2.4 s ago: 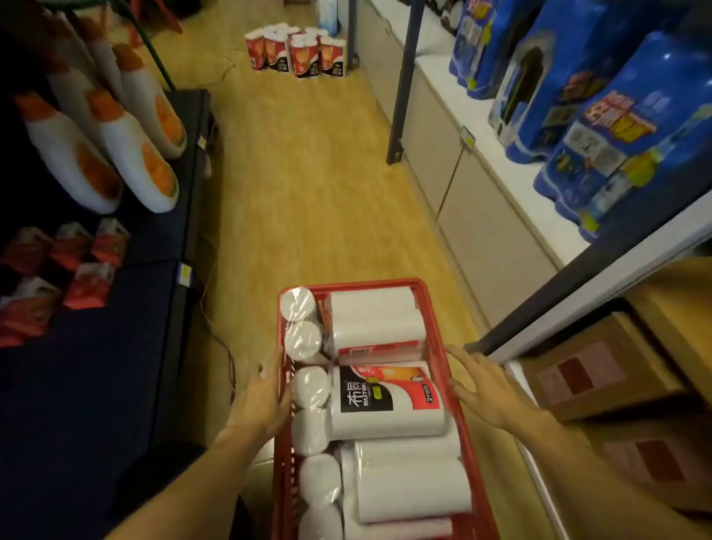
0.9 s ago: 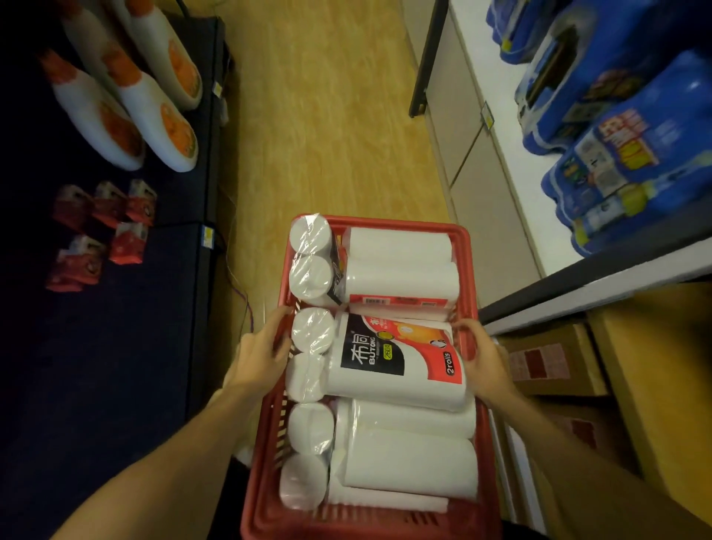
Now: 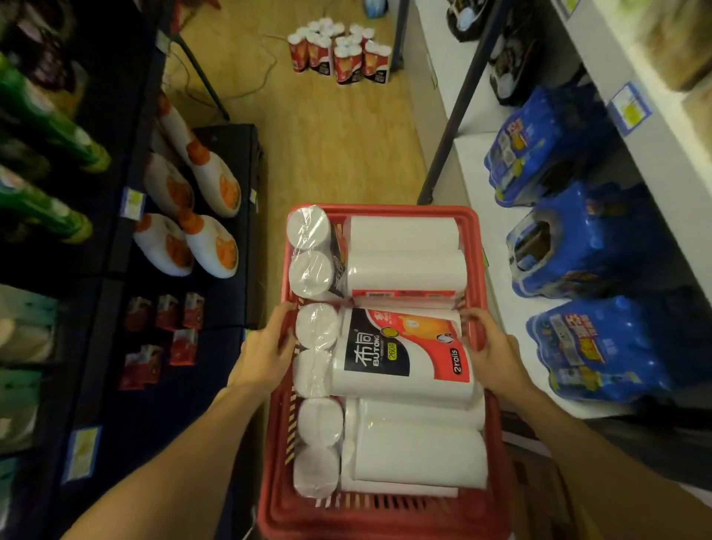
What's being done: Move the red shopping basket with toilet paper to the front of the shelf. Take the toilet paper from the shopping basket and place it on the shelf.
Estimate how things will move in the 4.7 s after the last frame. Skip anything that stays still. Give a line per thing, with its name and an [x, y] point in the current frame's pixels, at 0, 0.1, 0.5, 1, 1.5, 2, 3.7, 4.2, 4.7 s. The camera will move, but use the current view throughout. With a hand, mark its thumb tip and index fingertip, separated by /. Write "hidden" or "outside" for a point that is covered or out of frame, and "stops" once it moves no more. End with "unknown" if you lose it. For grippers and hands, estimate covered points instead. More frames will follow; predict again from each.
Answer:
red shopping basket: [384, 365] [387, 339] [386, 249] [350, 137] [358, 34] outside outside [356, 53] [356, 100]
left hand: [296, 329]/[296, 304] [299, 306]/[298, 282] [299, 220]/[297, 200] [275, 96]/[274, 82] outside outside outside unknown
right hand: [458, 338]/[459, 319] [457, 311]/[458, 292] [448, 215]/[449, 203] [410, 106]/[412, 95] outside outside outside unknown

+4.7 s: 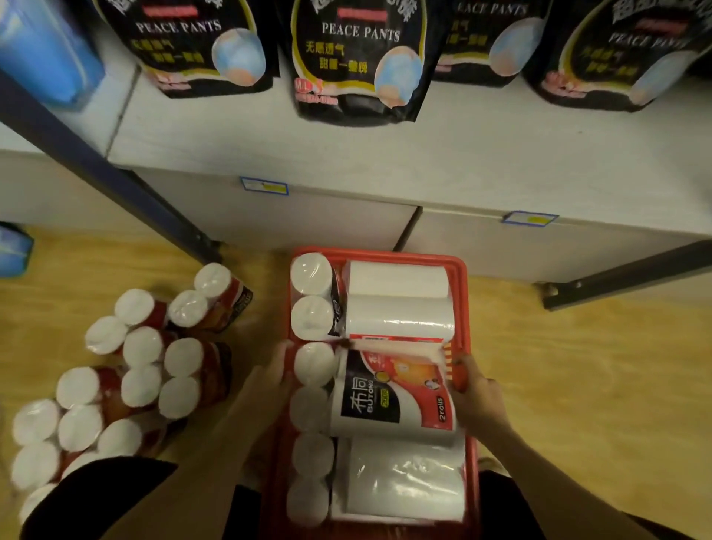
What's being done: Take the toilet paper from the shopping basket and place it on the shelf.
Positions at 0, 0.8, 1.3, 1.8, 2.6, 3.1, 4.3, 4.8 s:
red and black two-roll toilet paper pack: [394, 394] [398, 395] [401, 409] [372, 405] hidden hidden hidden hidden
red and black two-roll toilet paper pack: [399, 303] [399, 300] [418, 313] [432, 252] hidden hidden hidden hidden
left hand: [298, 363]/[293, 348] [367, 363]/[324, 376] [369, 375]/[336, 388] [318, 333]/[287, 365] unknown
right hand: [439, 376]/[445, 355] [387, 345]/[384, 287] [429, 362]/[413, 289] [437, 316]/[454, 176] unknown

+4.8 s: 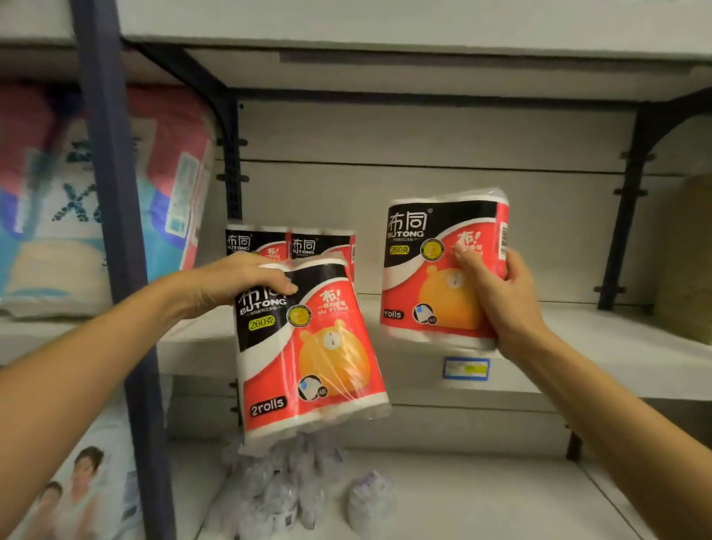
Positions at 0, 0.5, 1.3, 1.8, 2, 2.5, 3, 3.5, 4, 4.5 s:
red and black two-roll toilet paper pack: [309, 347] [335, 296] [339, 285] [387, 280] [445, 254] [480, 270] [455, 271] [455, 270] [449, 274] [449, 274]
red and black two-roll toilet paper pack: [445, 269] [404, 261] [389, 267] stops
left hand: [298, 294]/[302, 291] [331, 252]/[320, 258] [331, 244]/[325, 244] [389, 216]/[373, 202] [372, 189]/[356, 195] [379, 244]/[373, 246] [355, 259]/[354, 260] [343, 257]/[347, 257] [288, 296]/[292, 300] [348, 426]/[351, 430]
right hand: [454, 248]/[471, 247] [404, 249]/[416, 251] [391, 249]/[416, 242] [396, 262]/[407, 248] [446, 241]/[471, 226] [478, 260]/[501, 246] [451, 266]/[470, 248] [438, 253]/[460, 238] [378, 279]/[385, 273] [384, 429]/[391, 419]

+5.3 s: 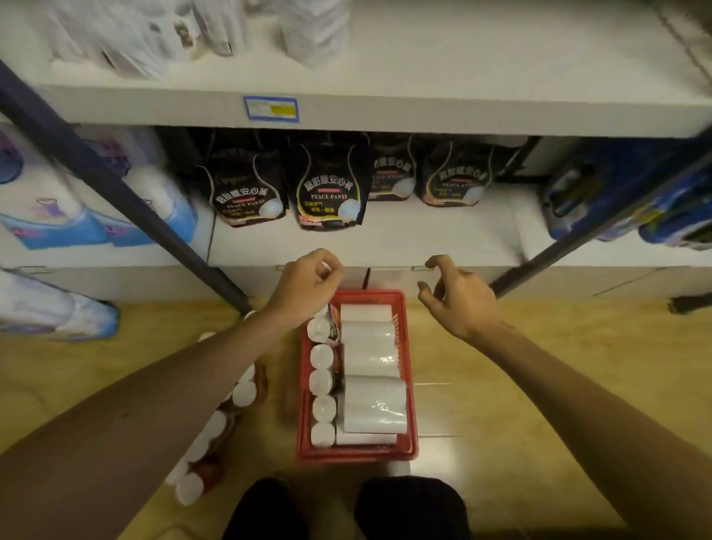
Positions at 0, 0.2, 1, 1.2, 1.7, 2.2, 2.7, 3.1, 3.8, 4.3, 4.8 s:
red and black two-roll toilet paper pack: [323, 323] [323, 323] [322, 325] [322, 322] [319, 322] [312, 321] [312, 334] [317, 335] [327, 309] [306, 230] outside
red and black two-roll toilet paper pack: [375, 404] [375, 404] [375, 404] [375, 404] [376, 415] [375, 379] [367, 391] [366, 391] [386, 342] [444, 253] outside
left hand: [337, 271]/[342, 271] [334, 302]/[335, 303] [338, 328]/[311, 309] [337, 328]/[310, 309] [329, 326]/[312, 310] [316, 308]/[311, 288] [322, 315]/[319, 299] [328, 323]/[324, 300] [337, 284]/[328, 262] [320, 161]/[312, 117] unknown
right hand: [418, 279]/[427, 259] [400, 319]/[409, 301] [371, 360]/[380, 344] [356, 389]/[367, 358] [357, 416]/[373, 385] [364, 402]/[369, 366] [358, 378]/[368, 357] [355, 387]/[369, 356] [379, 345]/[401, 313] [452, 260]/[493, 216] unknown

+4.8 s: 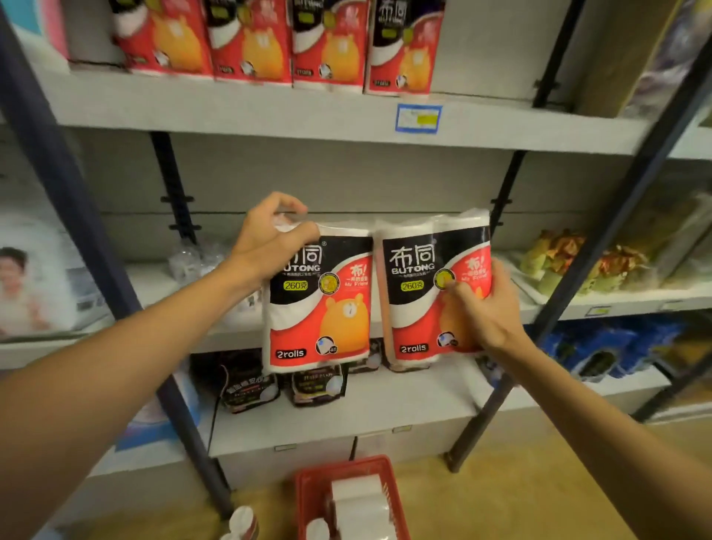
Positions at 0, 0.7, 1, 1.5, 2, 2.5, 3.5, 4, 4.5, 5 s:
red and black two-roll toilet paper pack: [318, 298] [336, 221] [389, 168] [409, 5] outside outside outside outside [545, 51] [533, 60]
red and black two-roll toilet paper pack: [436, 289] [481, 198] [502, 153] [508, 59] outside [519, 22] [472, 49] stops
left hand: [322, 227]/[311, 210] [343, 131]/[329, 119] [387, 93]/[369, 80] outside outside outside outside outside outside outside
right hand: [443, 279]/[462, 259] [485, 182]/[522, 166] [506, 140]/[530, 127] [517, 39]/[535, 38] outside [522, 9]/[535, 14] outside outside [549, 30]/[570, 24] [547, 33]/[581, 34]

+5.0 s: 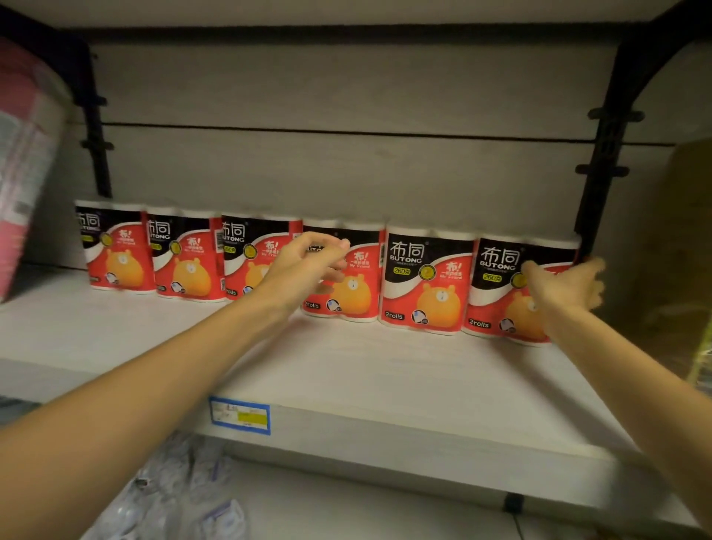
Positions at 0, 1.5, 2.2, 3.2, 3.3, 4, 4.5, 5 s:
red and black two-roll toilet paper pack: [520, 287] [323, 379] hidden hidden hidden hidden hidden hidden
left hand: [348, 239]/[345, 243] [97, 525]/outside outside outside outside outside outside outside
right hand: [527, 263]/[589, 262] [168, 514]/[181, 494] outside outside outside outside outside outside

